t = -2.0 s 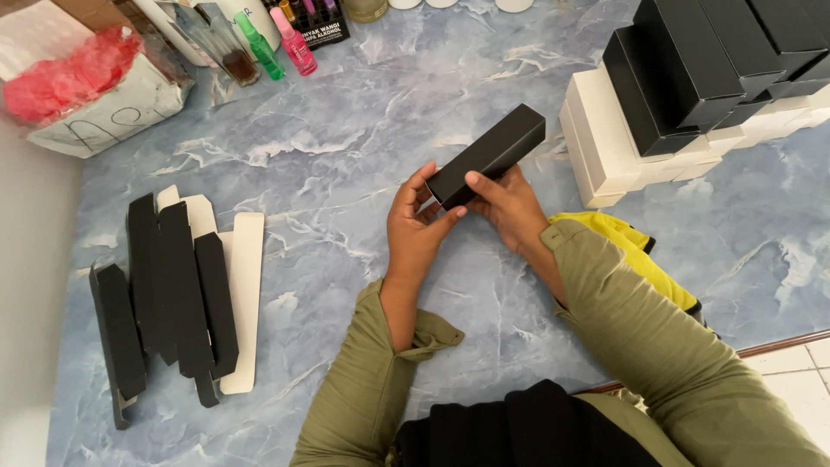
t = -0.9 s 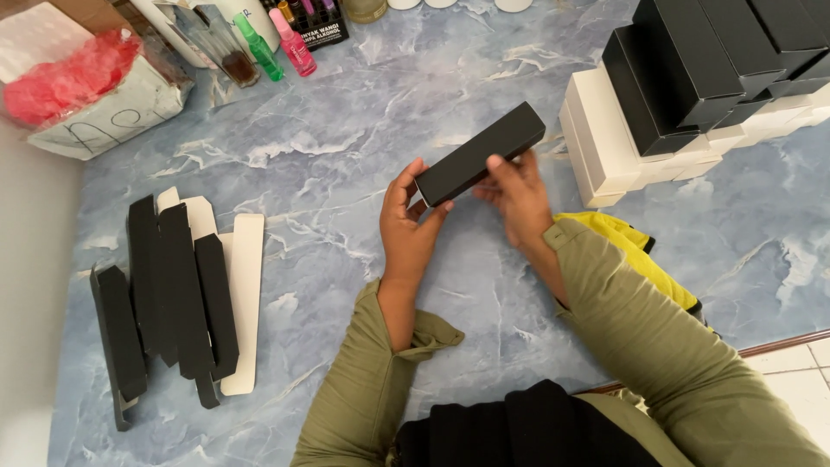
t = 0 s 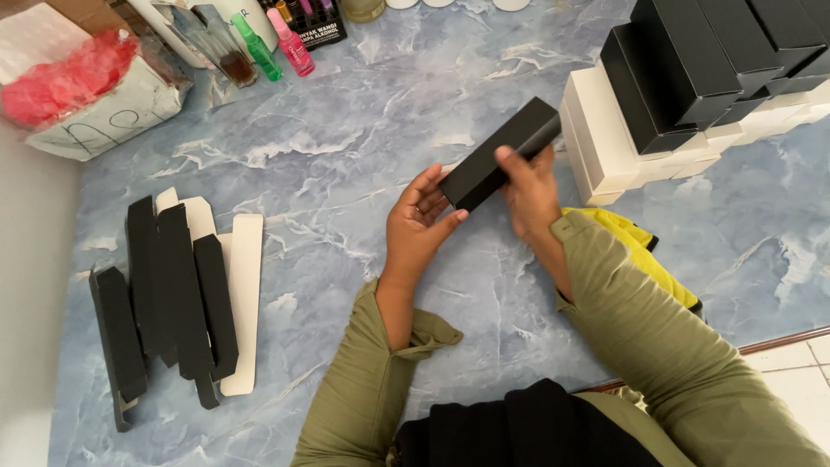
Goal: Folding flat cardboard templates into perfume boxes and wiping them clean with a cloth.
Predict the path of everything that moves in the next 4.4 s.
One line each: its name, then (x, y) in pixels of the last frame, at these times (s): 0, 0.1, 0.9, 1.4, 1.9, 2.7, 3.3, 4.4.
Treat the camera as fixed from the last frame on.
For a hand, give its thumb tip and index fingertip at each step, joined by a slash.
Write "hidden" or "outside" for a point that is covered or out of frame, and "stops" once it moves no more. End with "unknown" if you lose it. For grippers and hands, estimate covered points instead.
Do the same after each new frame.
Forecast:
black cardboard perfume box: (499, 154) (491, 150) (476, 158) (453, 184) (452, 191) (424, 167) (410, 154) (409, 153)
left hand: (468, 215)/(435, 166) (467, 214)/(433, 165) (451, 209)/(433, 165) (434, 197)/(423, 162) (427, 201)/(424, 164) (456, 202)/(427, 167) (428, 190)/(355, 163) (408, 184)/(386, 156)
right hand: (503, 146)/(530, 125) (474, 170)/(513, 135) (487, 170)/(541, 114) (469, 220)/(498, 141) (479, 200)/(472, 166) (480, 184)/(456, 166) (450, 196)/(468, 151) (447, 197)/(451, 169)

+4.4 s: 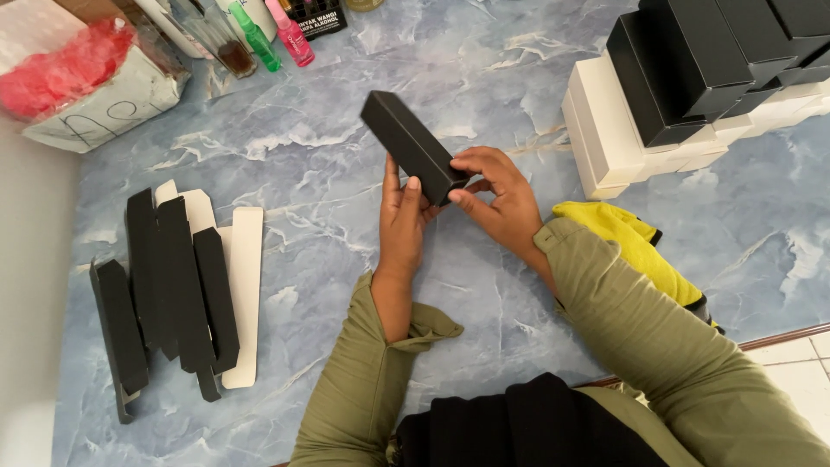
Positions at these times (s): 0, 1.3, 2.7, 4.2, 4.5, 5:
black cardboard perfume box: (412, 147) (410, 160) (447, 176) (442, 155) (421, 171) (409, 167)
left hand: (411, 179)/(388, 149) (403, 170)/(373, 160) (432, 190)/(420, 156) (380, 172)/(368, 155) (381, 171)/(381, 157) (422, 190)/(375, 156)
right hand: (451, 192)/(455, 163) (456, 193)/(457, 158) (448, 213)/(465, 152) (463, 187)/(486, 148) (450, 210)/(460, 166) (446, 212)/(445, 157)

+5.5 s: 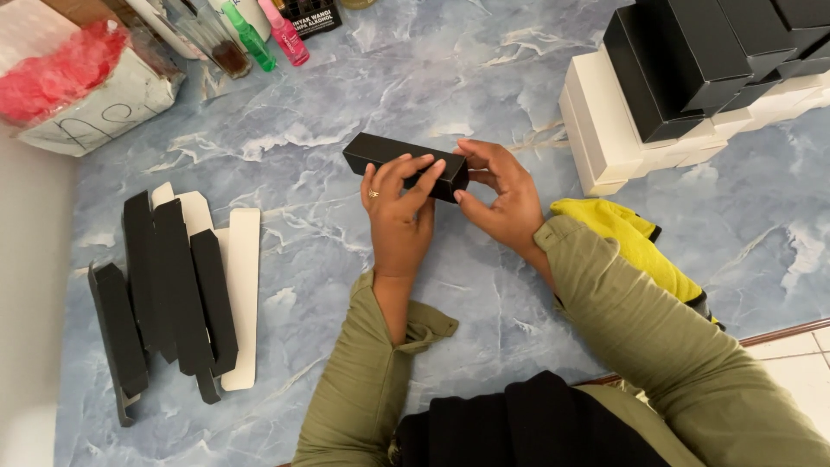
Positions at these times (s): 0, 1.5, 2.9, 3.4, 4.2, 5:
black cardboard perfume box: (405, 165) (395, 166) (389, 161) (387, 167) (401, 171) (402, 172)
left hand: (433, 187)/(443, 163) (414, 182)/(415, 156) (402, 182)/(383, 156) (363, 175)/(316, 163) (434, 180)/(436, 157) (432, 183)/(441, 162)
right hand: (455, 194)/(462, 142) (467, 175)/(459, 176) (442, 202)/(430, 179) (447, 203)/(442, 157) (456, 188)/(456, 149) (482, 177)/(484, 115)

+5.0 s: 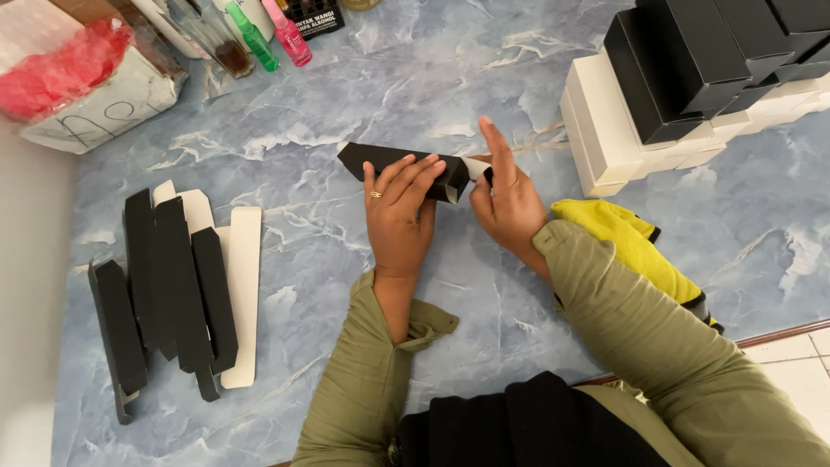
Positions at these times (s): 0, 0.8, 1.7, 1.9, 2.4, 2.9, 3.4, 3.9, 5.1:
black cardboard perfume box: (403, 171) (398, 169) (393, 170) (399, 170) (419, 157) (411, 157) (417, 178) (434, 190) (445, 198)
left hand: (433, 182)/(443, 162) (424, 182)/(425, 158) (422, 181)/(423, 156) (426, 183)/(430, 157) (433, 187)/(426, 150) (403, 172)/(384, 150) (432, 183)/(418, 165) (443, 191)/(432, 182) (439, 186)/(439, 182)
right hand: (483, 177)/(486, 115) (489, 154)/(489, 133) (470, 171)/(443, 156) (477, 177)/(455, 162) (467, 175)/(466, 173) (453, 196)/(454, 171) (447, 208)/(452, 154) (452, 201)/(454, 185) (458, 191)/(470, 187)

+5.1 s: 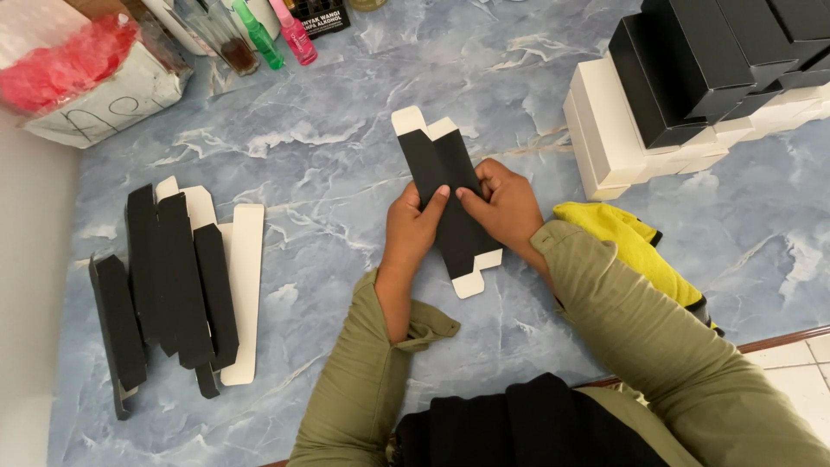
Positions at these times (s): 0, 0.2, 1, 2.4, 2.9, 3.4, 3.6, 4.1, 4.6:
black cardboard perfume box: (449, 200) (454, 192) (449, 162) (438, 190) (440, 150) (450, 177) (462, 186) (457, 212) (459, 235)
left hand: (443, 188)/(443, 184) (454, 197)/(427, 156) (449, 188)/(426, 155) (429, 178)/(426, 182) (446, 188)/(443, 196) (446, 185)/(446, 194) (457, 192)/(455, 202) (439, 181)/(446, 193) (436, 181)/(442, 191)
right hand: (462, 193)/(474, 190) (468, 181)/(475, 177) (469, 184)/(474, 167) (447, 206)/(456, 208) (457, 194)/(472, 196) (452, 221)/(452, 205) (459, 192)/(462, 183) (447, 212)/(452, 200) (451, 209)/(454, 197)

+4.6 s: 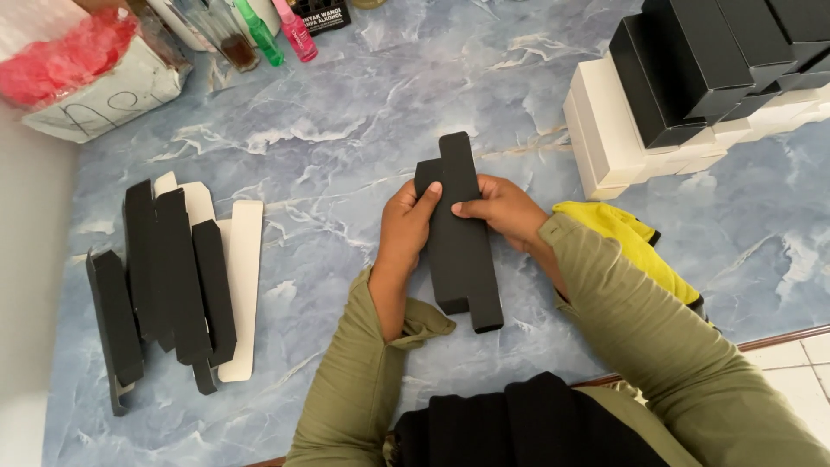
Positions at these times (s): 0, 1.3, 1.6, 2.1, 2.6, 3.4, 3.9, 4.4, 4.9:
black cardboard perfume box: (458, 233) (465, 198) (469, 184) (453, 163) (448, 175) (473, 224) stops
yellow cleaning cloth: (630, 246) (630, 246) (630, 246) (630, 246) (630, 246) (633, 294) (546, 283) (510, 202) (507, 215)
left hand: (435, 180)/(441, 189) (448, 189)/(445, 194) (465, 203)/(461, 212) (455, 198)/(450, 191) (457, 214)/(428, 155) (469, 253)/(466, 223) (485, 270)/(477, 244) (484, 288)/(496, 273) (476, 299)/(503, 284)
right hand: (450, 207)/(453, 196) (458, 184)/(461, 182) (465, 177)/(467, 171) (459, 189)/(457, 178) (459, 218)/(473, 165) (592, 280)/(593, 242) (495, 248)/(493, 228) (468, 181)/(466, 169) (477, 206)/(472, 162)

